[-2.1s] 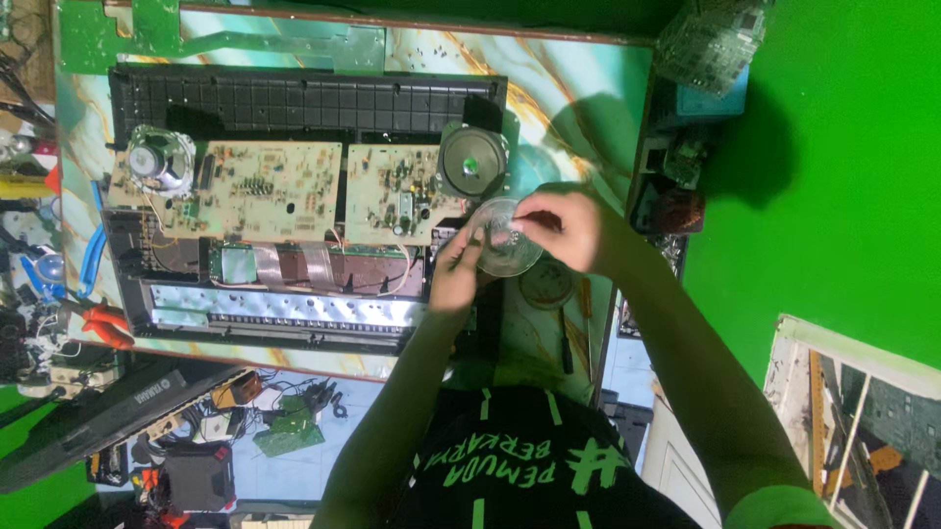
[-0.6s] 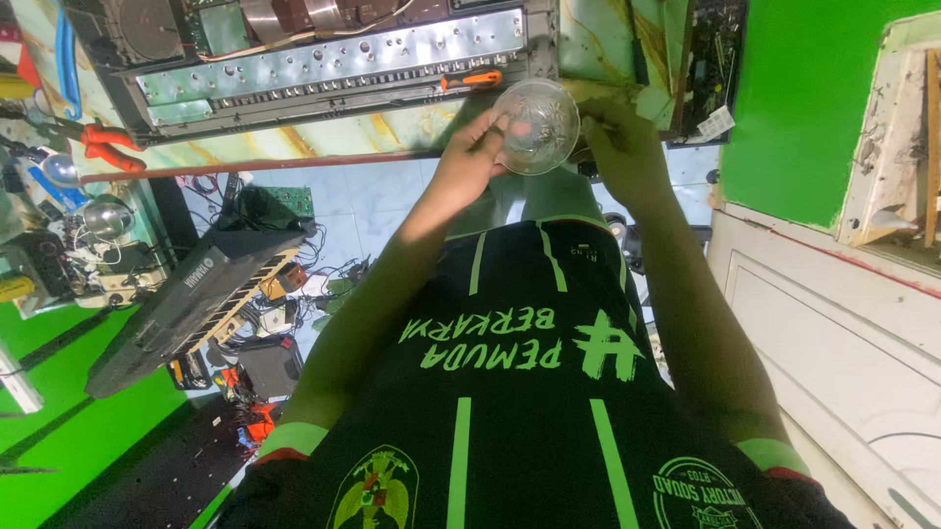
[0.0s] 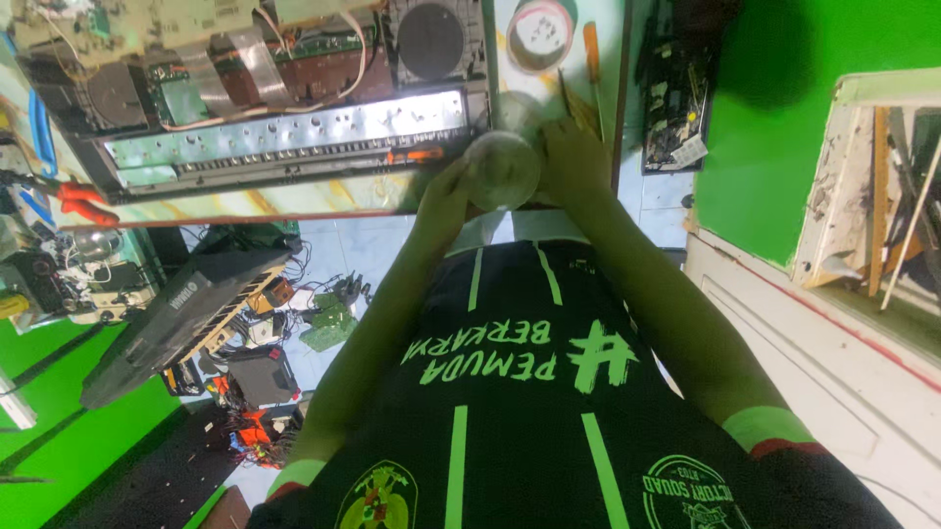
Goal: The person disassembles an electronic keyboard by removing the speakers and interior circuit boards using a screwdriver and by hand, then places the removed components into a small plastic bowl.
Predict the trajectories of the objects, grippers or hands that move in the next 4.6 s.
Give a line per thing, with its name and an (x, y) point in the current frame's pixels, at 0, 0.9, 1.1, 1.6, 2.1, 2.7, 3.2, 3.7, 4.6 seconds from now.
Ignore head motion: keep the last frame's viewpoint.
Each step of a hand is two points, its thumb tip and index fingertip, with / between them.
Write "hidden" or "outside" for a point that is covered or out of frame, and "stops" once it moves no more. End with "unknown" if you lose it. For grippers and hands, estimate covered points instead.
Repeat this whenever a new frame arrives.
clear plastic bowl: (501, 170) (500, 170) (507, 161) (490, 170) (489, 144) (497, 150) (560, 121) (549, 136) (525, 167)
folded yellow cloth: hidden hidden hidden (527, 140) (527, 140) (527, 140) (527, 140) (527, 140) (482, 191)
left hand: (472, 167)/(482, 156) (482, 168)/(490, 151) (472, 165)/(486, 152) (425, 183)/(432, 173) (408, 179)/(414, 160) (414, 180)/(425, 170) (490, 180)/(489, 206) (539, 171)/(526, 165) (475, 186)/(457, 179)
right hand: (538, 153)/(545, 139) (536, 162)/(531, 152) (532, 156)/(535, 133) (470, 185)/(470, 179) (454, 168)/(463, 166) (456, 165)/(463, 163) (562, 149)/(560, 140) (601, 153)/(595, 144) (561, 158)/(561, 146)

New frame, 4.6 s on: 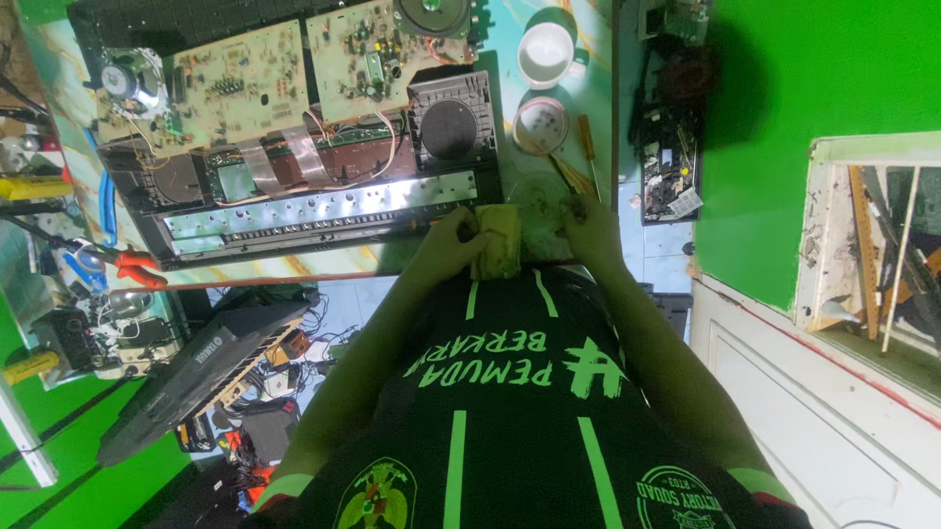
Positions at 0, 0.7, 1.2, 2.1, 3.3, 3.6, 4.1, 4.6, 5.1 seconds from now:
clear plastic bowl: (544, 216) (570, 214) stops
folded yellow cloth: (497, 242) (546, 195) (631, 72) outside outside stops
left hand: (489, 239)/(474, 233) (538, 213)/(527, 200) (610, 127)/(617, 72) outside (471, 189)/(470, 192) (434, 217)/(435, 215) (385, 225)/(387, 222) (366, 184)/(367, 200) (389, 67)/(389, 66)
right hand: (566, 212)/(567, 202) (563, 217)/(571, 192) (645, 114)/(666, 99) outside (575, 144)/(575, 141) (546, 177)/(548, 184) (507, 202)/(508, 204) (476, 160)/(480, 154) (492, 69)/(499, 66)

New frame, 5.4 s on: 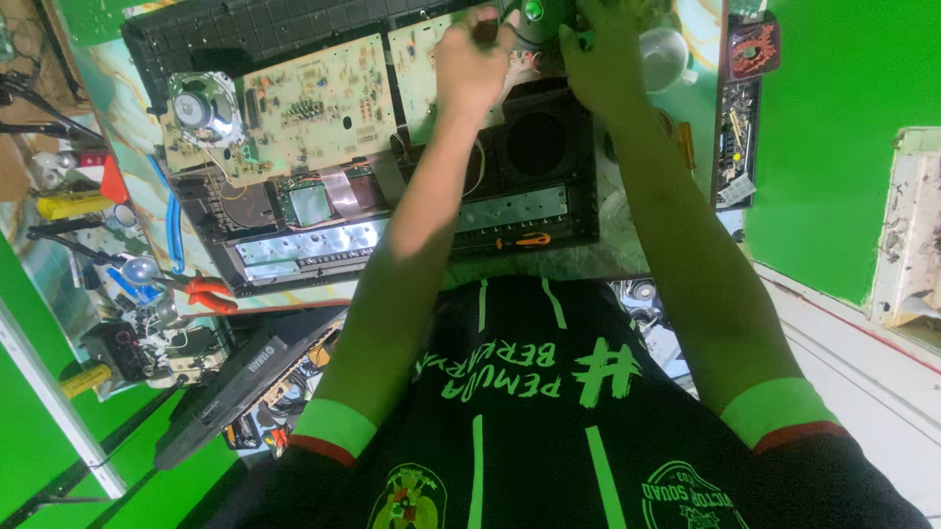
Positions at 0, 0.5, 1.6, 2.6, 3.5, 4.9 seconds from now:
round metal-framed speaker: (538, 13) (548, 30) (541, 118) (536, 96) outside (604, 15)
left hand: (507, 25)/(490, 14) (515, 43)/(514, 24) (502, 139)/(505, 119) (507, 126)/(490, 87) (574, 31)/outside (256, 172)/(263, 176)
right hand: (569, 32)/(582, 9) (592, 9)/outside (568, 141)/(572, 118) (571, 100)/(577, 87) outside (529, 157)/(530, 162)

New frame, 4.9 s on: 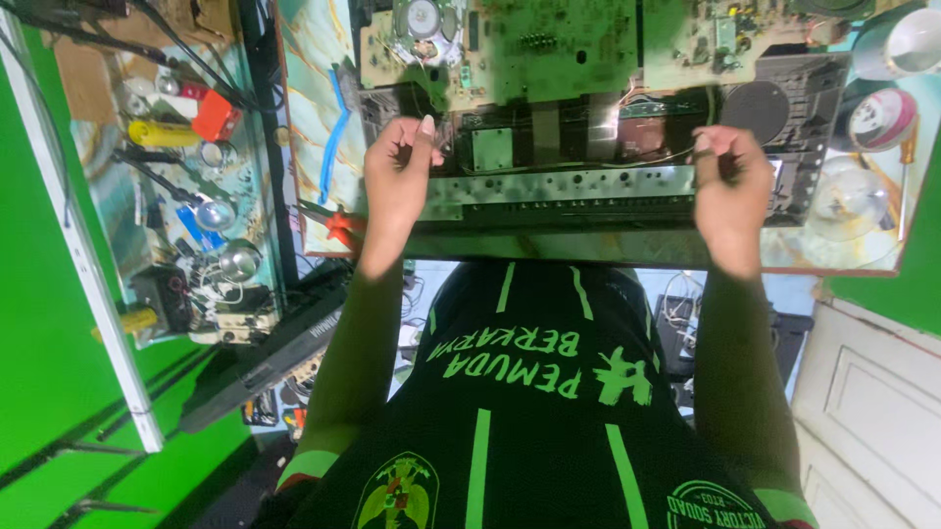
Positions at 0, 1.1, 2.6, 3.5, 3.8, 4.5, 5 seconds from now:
round metal-framed speaker: (426, 25) (405, 26) (413, 158) (396, 187) (400, 191) (391, 169) (373, 148)
left hand: (428, 126)/(431, 131) (403, 46)/(371, 10) (406, 192)/(385, 153) (386, 170)/(389, 159) (388, 173)/(391, 162) (369, 163)/(368, 146) (351, 127)/(349, 121)
right hand: (703, 141)/(699, 147) (438, 32)/(454, 10) (460, 159)/(457, 119) (431, 181)/(435, 178) (435, 185)/(439, 181) (425, 181)/(424, 176) (444, 169)/(440, 172)

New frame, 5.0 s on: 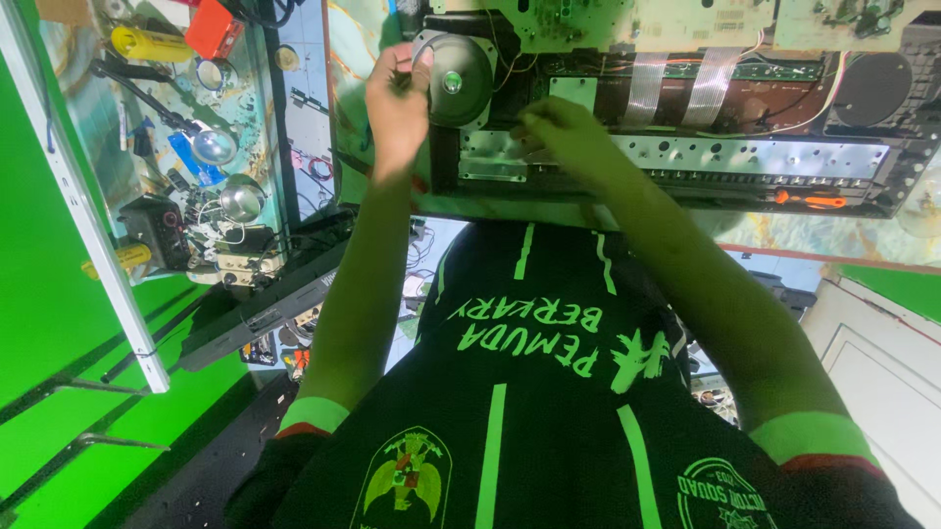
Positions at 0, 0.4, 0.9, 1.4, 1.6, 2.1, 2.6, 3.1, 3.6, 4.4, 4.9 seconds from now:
round metal-framed speaker: (451, 82) (467, 104) (512, 139) (514, 145) (512, 144) (507, 142) (511, 137) (548, 99) stops
left hand: (427, 54)/(424, 46) (435, 93)/(418, 64) (486, 156)/(469, 131) (490, 154)/(480, 143) (487, 155)/(476, 144) (481, 148)/(475, 144) (505, 119)/(489, 124) outside outside outside outside
right hand: (530, 117)/(520, 120) (568, 129)/(558, 127) (532, 140)/(543, 128) (541, 148)/(550, 128) (541, 148)/(547, 128) (533, 151)/(535, 134) (558, 145)/(560, 125) outside outside outside outside

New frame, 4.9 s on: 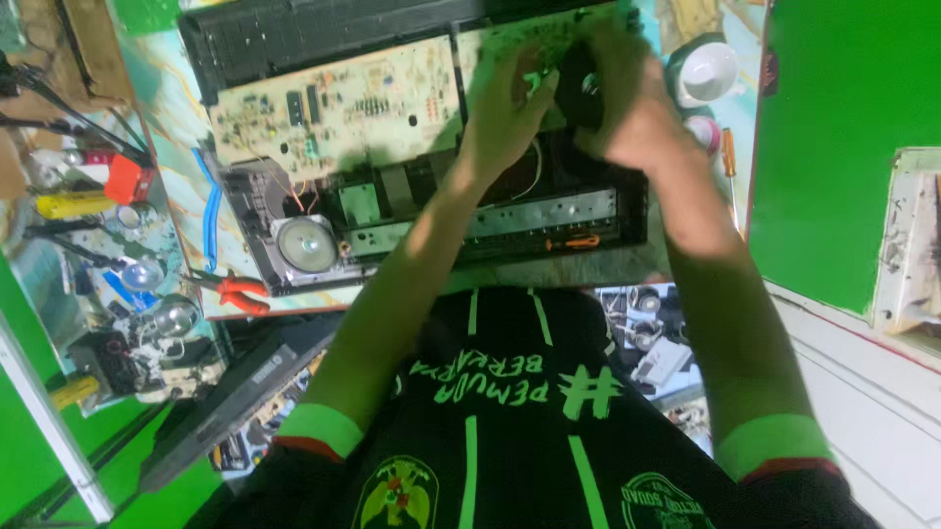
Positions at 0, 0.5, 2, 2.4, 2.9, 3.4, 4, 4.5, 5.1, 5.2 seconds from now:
round metal-framed speaker: (582, 85) (558, 129) (538, 148) stops
long beige and green circuit board: (338, 110) (338, 110) (338, 110) (338, 110) (298, 124) (283, 128) (267, 184) (297, 217) stops
short beige and green circuit board: (522, 62) (522, 62) (522, 62) (522, 62) (504, 85) (503, 95) (488, 162) (487, 201) (488, 204) (486, 209)
left hand: (546, 102)/(529, 62) (531, 128)/(528, 95) (481, 166)/(478, 163) (361, 114)/(353, 89) (392, 106)/(357, 45) (372, 106)/(359, 52) (350, 185)/(364, 170) (366, 256)/(381, 238) (387, 266)/(389, 247) (397, 271)/(392, 251)
right hand: (575, 145)/(588, 51) (572, 173)/(592, 77) (566, 116)/(564, 101) (496, 77)/(493, 56) (450, 72)/(451, 30) (457, 81)/(451, 37) (471, 164)/(463, 160) (458, 221)/(436, 218) (451, 252)/(433, 232) (447, 259)/(430, 237)

